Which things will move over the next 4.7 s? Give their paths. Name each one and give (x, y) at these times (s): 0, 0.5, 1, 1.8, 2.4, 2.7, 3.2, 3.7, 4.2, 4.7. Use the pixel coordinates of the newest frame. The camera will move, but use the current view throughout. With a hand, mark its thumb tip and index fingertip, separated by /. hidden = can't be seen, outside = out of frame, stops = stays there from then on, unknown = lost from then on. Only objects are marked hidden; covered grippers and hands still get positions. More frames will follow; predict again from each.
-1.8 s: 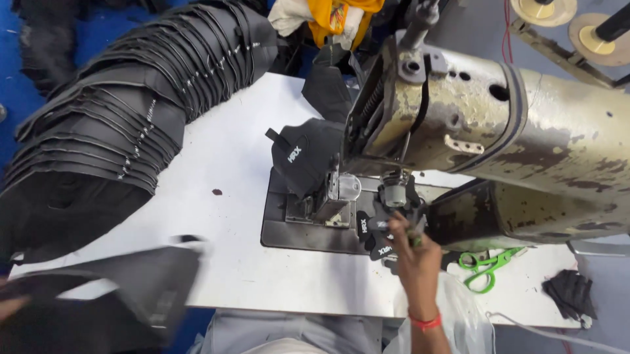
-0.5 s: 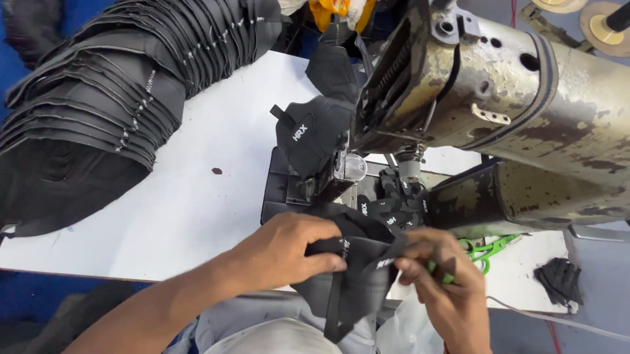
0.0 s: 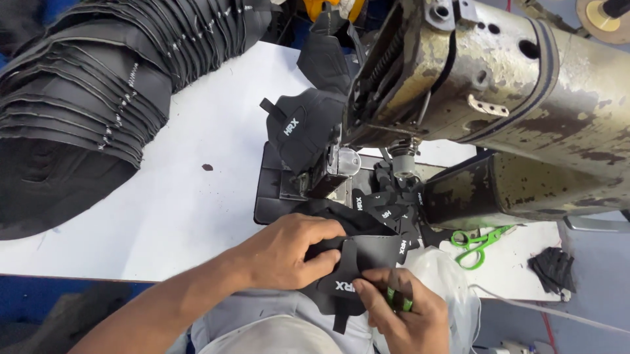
black shoe upper with pull loop: (345, 256) (347, 251) (344, 262) (344, 260) (342, 261) (340, 259) (334, 264) (330, 227) (326, 198) (329, 190)
small black HRX logo patch: (345, 284) (346, 279) (344, 273) (343, 273) (340, 273) (338, 272) (334, 276) (329, 236) (327, 197) (329, 190)
green thread snips: (399, 293) (397, 283) (397, 244) (396, 244) (393, 244) (391, 242) (387, 244) (381, 213) (378, 166) (379, 164)
left hand: (337, 259)/(341, 245) (349, 261)/(341, 249) (345, 253)/(338, 245) (345, 257)/(334, 246) (339, 255)/(329, 246) (337, 253)/(330, 245) (334, 255)/(323, 245) (327, 216)/(318, 214) (323, 177)/(324, 179) (321, 175)/(327, 173)
right hand: (361, 285)/(365, 279) (361, 279)/(364, 275) (359, 268)/(365, 226) (351, 273)/(372, 239) (349, 272)/(376, 240) (347, 270)/(374, 240) (352, 275)/(368, 238) (342, 232)/(364, 195) (341, 190)/(350, 157) (348, 186)/(353, 158)

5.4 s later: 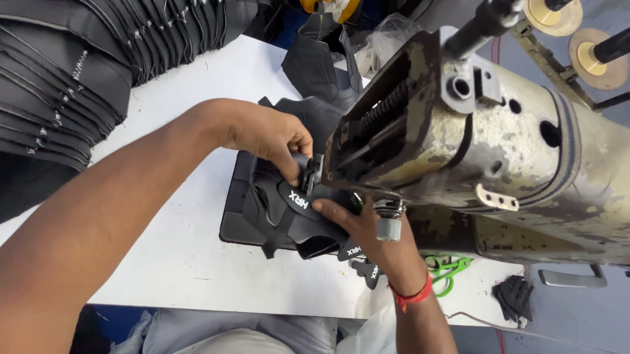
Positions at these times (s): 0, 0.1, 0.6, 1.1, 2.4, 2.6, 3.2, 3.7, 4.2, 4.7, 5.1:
black shoe upper with pull loop: (300, 211) (296, 211) (299, 209) (306, 213) (300, 197) (299, 201) (290, 200) (270, 232) stops
black shoe upper with HRX logo: (310, 115) (310, 115) (310, 115) (310, 115) (310, 115) (310, 115) (310, 115) (248, 139) (232, 144) (181, 110) outside
small black HRX logo patch: (298, 201) (296, 198) (297, 194) (297, 190) (288, 175) (289, 178) (289, 173) (288, 201) stops
green thread snips: (358, 200) (350, 202) (350, 202) (356, 206) (351, 225) (350, 228) (348, 228) (338, 247) (327, 267) (246, 177) (365, 255)
left hand: (291, 184)/(297, 174) (291, 181)/(300, 171) (276, 201)/(284, 169) (297, 206)/(289, 171) (290, 190)/(275, 163) (289, 189)/(272, 162) (270, 154)/(266, 152) (235, 206)/(231, 214) (230, 170)/(219, 153) (170, 195)/(150, 181) (234, 173)/(246, 125)
right hand: (317, 209)/(327, 194) (315, 212)/(330, 194) (333, 216)/(323, 193) (340, 211)/(330, 192) (344, 192)/(343, 187) (322, 210)/(329, 197) (328, 206)/(330, 192) (373, 232)/(364, 225) (305, 267)/(329, 247) (233, 184)/(267, 189) (344, 239)/(343, 240)

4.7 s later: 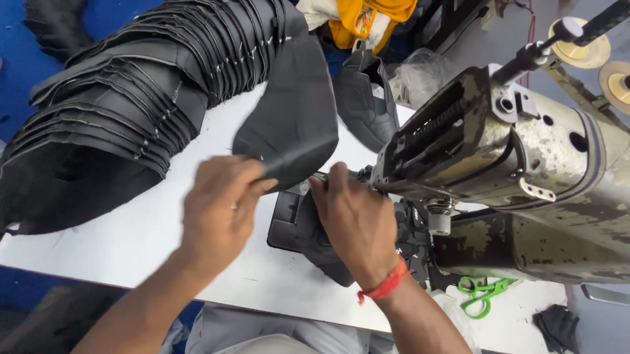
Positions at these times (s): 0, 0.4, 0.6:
black shoe upper with pull loop: (315, 236) (315, 236) (344, 225)
black shoe upper with HRX logo: (292, 118) (351, 33) (351, 33)
green thread snips: (321, 177) (414, 255) (410, 242)
left hand: (271, 183)/(261, 171) (303, 177)/(314, 138) (327, 218)/(341, 178)
right hand: (310, 182)/(337, 187) (395, 239)/(393, 242) (392, 248)/(387, 235)

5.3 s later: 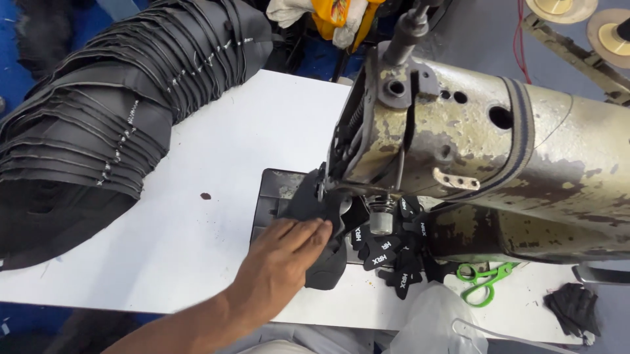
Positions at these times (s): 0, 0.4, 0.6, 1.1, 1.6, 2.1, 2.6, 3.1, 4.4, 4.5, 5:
black shoe upper with pull loop: (320, 221) (366, 248) (376, 253) (348, 251) (324, 231) (336, 225) (337, 222) (337, 222) (339, 216) stops
green thread snips: hidden hidden (450, 334) (398, 283) (336, 223) (334, 239) (336, 237) (342, 236) (335, 228) (336, 230) (333, 236)
left hand: (305, 254)/(329, 229) (315, 258)/(339, 225) (308, 237)/(308, 203) (295, 226)/(299, 198) (293, 208)/(304, 203) (293, 209)/(305, 205) (305, 221)/(303, 206) (303, 217)/(296, 217) stops

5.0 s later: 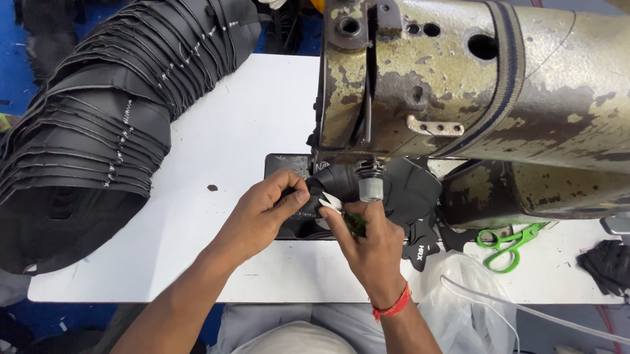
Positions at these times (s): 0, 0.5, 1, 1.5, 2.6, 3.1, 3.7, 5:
black shoe upper with pull loop: (349, 193) (352, 191) (352, 191) (333, 202) (352, 245) (349, 241) (330, 208) (320, 196)
small black HRX logo patch: hidden hidden hidden hidden (306, 255) (317, 250) (306, 220) (305, 189)
green thread snips: (345, 213) (344, 211) (343, 208) (358, 207) (365, 280) (377, 276) (359, 244) hidden
left hand: (306, 194)/(302, 199) (307, 196)/(302, 200) (305, 195)/(300, 201) (288, 211)/(291, 208) (321, 230)/(332, 225) (319, 234)/(307, 230) (311, 210)/(289, 183) (292, 207)/(287, 177)
right hand: (325, 213)/(352, 208) (321, 211)/(350, 208) (323, 207)/(351, 207) (333, 207)/(365, 201) (357, 278)/(357, 240) (374, 262)/(374, 230) (364, 233)/(352, 201) (345, 189)/(352, 179)

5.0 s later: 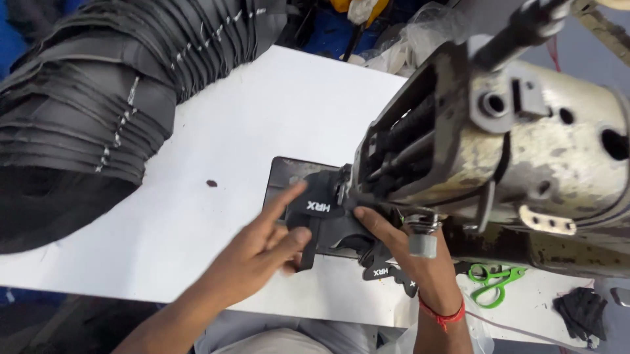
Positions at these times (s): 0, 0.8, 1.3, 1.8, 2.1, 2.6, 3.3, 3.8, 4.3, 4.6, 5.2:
black shoe upper with pull loop: (333, 216) (332, 209) (334, 211) (331, 214) (332, 208) (343, 211) (343, 205) (345, 201) (344, 202) (333, 206) (330, 216)
small black HRX logo patch: (318, 206) (321, 185) (326, 184) (328, 180) (327, 174) (321, 177) (317, 178) (318, 173) (324, 179) (322, 202) (332, 214)
green thread snips: hidden (389, 221) (382, 229) (379, 227) (376, 225) hidden hidden hidden (362, 248) (379, 242) (408, 231)
left hand: (301, 224)/(295, 186) (326, 201)/(321, 167) (328, 201)/(330, 166) (330, 197)/(335, 164) (328, 195)/(337, 162) (325, 196)/(320, 168) (322, 205)/(310, 170) (321, 201)/(306, 165) (333, 155)/(328, 136) (333, 181)/(326, 168) (320, 243)/(320, 208)
right hand: (362, 214)/(368, 203) (360, 218)/(362, 207) (358, 222)/(359, 212) (354, 218)/(367, 205) (353, 213)/(373, 198) (365, 195)/(363, 184) (374, 193)/(366, 182) (377, 183)/(374, 181) (343, 232)/(365, 226) (390, 226)/(403, 216) (387, 226)/(380, 218)

